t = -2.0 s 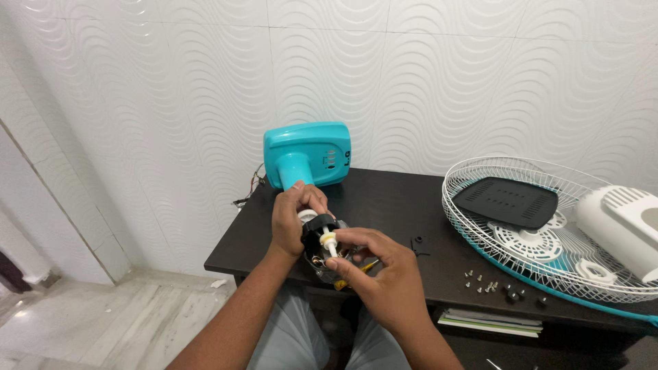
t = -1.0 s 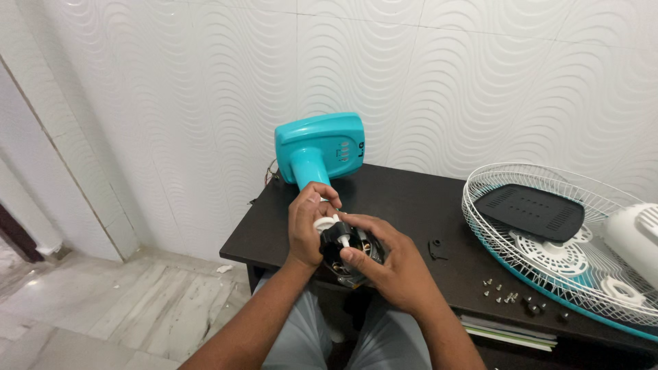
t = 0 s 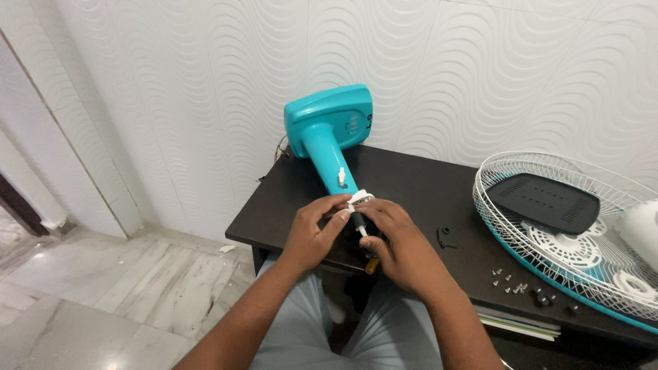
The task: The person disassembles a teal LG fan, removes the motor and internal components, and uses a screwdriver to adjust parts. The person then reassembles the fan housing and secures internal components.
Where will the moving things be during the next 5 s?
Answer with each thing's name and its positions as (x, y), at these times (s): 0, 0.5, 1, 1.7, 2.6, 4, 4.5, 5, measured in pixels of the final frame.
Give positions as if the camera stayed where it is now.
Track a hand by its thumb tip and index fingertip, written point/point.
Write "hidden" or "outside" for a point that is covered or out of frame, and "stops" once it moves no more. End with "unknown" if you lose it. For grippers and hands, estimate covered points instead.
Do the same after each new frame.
yellow screwdriver: (371, 265) (371, 265) (375, 258) (420, 242) (472, 240) (477, 254) stops
left hand: (346, 212)/(350, 196) (355, 234)/(353, 201) (347, 235)/(346, 203) (346, 240)/(343, 203) (346, 243)/(345, 204) stops
right hand: (362, 242)/(360, 209) (377, 238)/(410, 210) (366, 258)/(400, 232) (415, 259)/(428, 254) (466, 250)/(480, 249) (515, 261)/(519, 250) (502, 262)/(503, 257) (515, 265)/(513, 252)

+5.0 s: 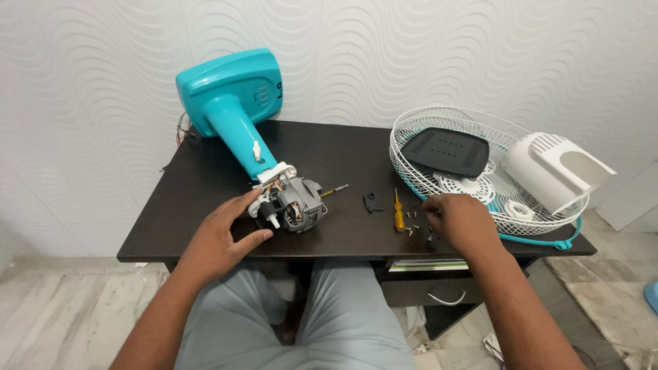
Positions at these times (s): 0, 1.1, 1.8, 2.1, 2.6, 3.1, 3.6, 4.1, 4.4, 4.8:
right hand: (431, 217)/(428, 206) (434, 229)/(431, 220) (433, 226)/(431, 218) (433, 227)/(429, 215) (456, 211)/(451, 204) (439, 226)/(435, 215) (437, 229)/(434, 221) (456, 227)/(457, 218) (443, 239)/(443, 232) (443, 238)/(443, 233)

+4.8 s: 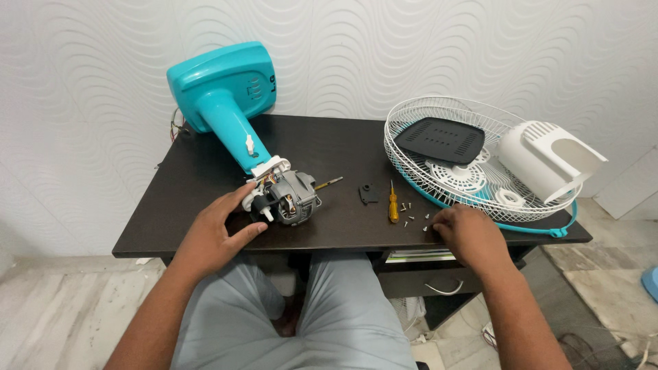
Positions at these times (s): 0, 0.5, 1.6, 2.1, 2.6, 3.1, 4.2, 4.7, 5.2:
right hand: (436, 226)/(436, 222) (440, 224)/(441, 217) (411, 226)/(405, 221) (426, 219)/(430, 212) (451, 226)/(452, 218) (437, 237)/(440, 227) (414, 218)/(407, 212) (423, 190)/(416, 181) (415, 213)/(415, 206)

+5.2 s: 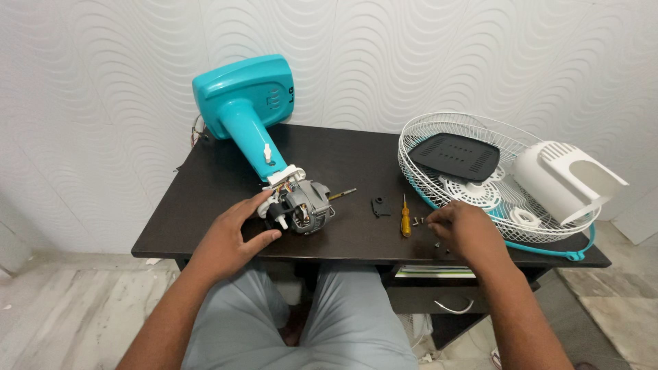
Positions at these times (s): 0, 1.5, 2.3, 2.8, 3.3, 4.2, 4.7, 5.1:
small black gearbox cover: (379, 207) (376, 204) (286, 238) (286, 235) (291, 233) stops
left hand: (277, 235)/(270, 190) (275, 240)/(266, 194) (266, 245)/(259, 186) (267, 247)/(265, 190) (271, 241)/(264, 191) (282, 229)/(282, 220) (274, 230)/(261, 200) (281, 246)/(268, 202)
right hand: (430, 227)/(430, 221) (377, 210)/(373, 198) (290, 245)/(288, 223) (290, 239)/(292, 224) (307, 239)/(309, 231) (291, 244)/(298, 231) (297, 238)/(302, 233) (298, 234)/(299, 229)

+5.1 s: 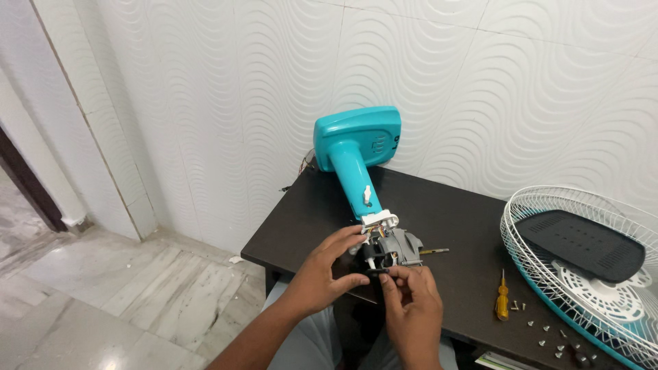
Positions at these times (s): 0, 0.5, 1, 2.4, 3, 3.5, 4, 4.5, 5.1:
small black gearbox cover: (379, 269) (378, 269) (377, 260) (375, 258) (404, 272) (383, 287) (384, 275) (379, 282) (378, 282)
left hand: (367, 283)/(363, 238) (367, 286)/(369, 239) (367, 275)/(372, 237) (362, 270)/(371, 238) (360, 267)/(361, 222) (375, 294)/(377, 279) (327, 250)/(285, 203) (274, 211)/(212, 187) (275, 199)/(276, 199)
right hand: (385, 275)/(387, 271) (386, 274)/(385, 273) (387, 267)/(388, 270) (386, 261)/(389, 257) (415, 258)/(412, 251) (375, 304)/(382, 254) (389, 280)/(392, 265) (391, 279)/(392, 266) (396, 279)/(395, 269)

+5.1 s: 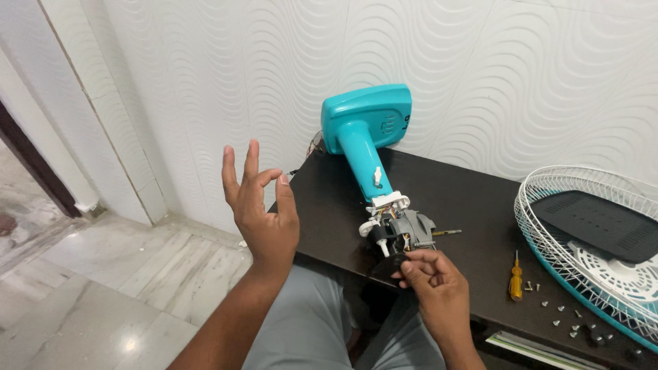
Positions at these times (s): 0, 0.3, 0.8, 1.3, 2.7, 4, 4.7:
small black gearbox cover: (389, 266) (392, 261) (395, 252) (386, 244) (390, 243) (382, 241) (381, 242)
left hand: (283, 180)/(284, 181) (316, 187)/(315, 189) (335, 204)/(332, 203) (351, 216)/(347, 212) (381, 255)/(378, 214) (376, 251)/(377, 215) (377, 260)/(383, 224)
right hand: (407, 263)/(406, 253) (407, 262)/(405, 255) (402, 259)/(401, 255) (398, 246)/(400, 238) (364, 273)/(384, 246) (384, 263)/(389, 235) (388, 257)/(387, 237)

